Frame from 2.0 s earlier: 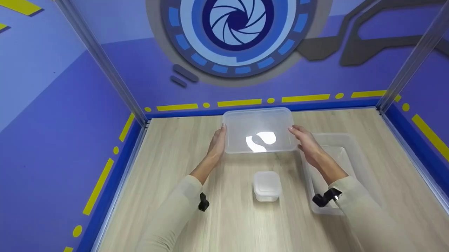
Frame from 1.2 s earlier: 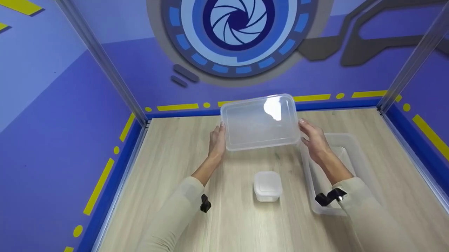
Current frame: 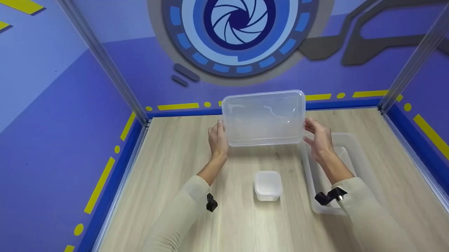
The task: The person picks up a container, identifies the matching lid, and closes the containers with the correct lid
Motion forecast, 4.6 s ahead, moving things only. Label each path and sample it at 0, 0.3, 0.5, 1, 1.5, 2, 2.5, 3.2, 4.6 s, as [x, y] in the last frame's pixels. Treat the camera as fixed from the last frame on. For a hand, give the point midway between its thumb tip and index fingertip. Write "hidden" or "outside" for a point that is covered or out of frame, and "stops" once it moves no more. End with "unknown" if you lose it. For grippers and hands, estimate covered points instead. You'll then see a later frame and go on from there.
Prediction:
large translucent rectangular lid: [264, 118] [264, 117] [264, 117] [264, 117] [266, 117] [268, 115] [271, 118] [275, 129] [302, 146]
left hand: [226, 129] [225, 128] [225, 128] [226, 124] [227, 124] [229, 124] [228, 124] [235, 128] [262, 149]
right hand: [307, 122] [307, 122] [307, 122] [310, 121] [317, 117] [319, 116] [320, 119] [317, 130] [341, 139]

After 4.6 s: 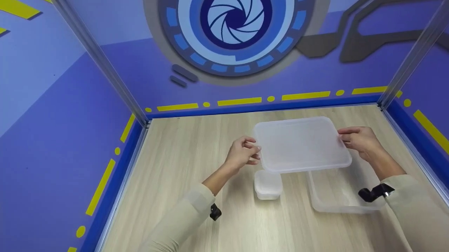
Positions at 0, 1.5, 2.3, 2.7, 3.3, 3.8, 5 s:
large translucent rectangular lid: [301, 144] [330, 161] [329, 160] [327, 158] [329, 158] [332, 163] [345, 165]
left hand: [261, 148] [302, 182] [299, 183] [291, 169] [288, 170] [291, 173] [320, 197]
right hand: [340, 137] [353, 134] [357, 137] [360, 134] [366, 136] [371, 138] [361, 129]

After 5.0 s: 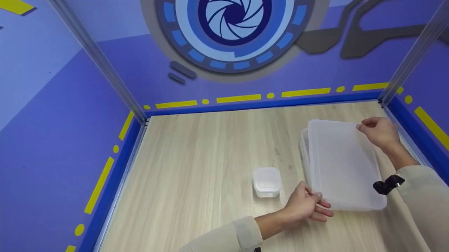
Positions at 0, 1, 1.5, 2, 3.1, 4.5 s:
left hand: [319, 195] [327, 203] [324, 200] [321, 194] [319, 193] [311, 164]
right hand: [361, 126] [350, 130] [354, 130] [357, 133] [360, 133] [363, 147]

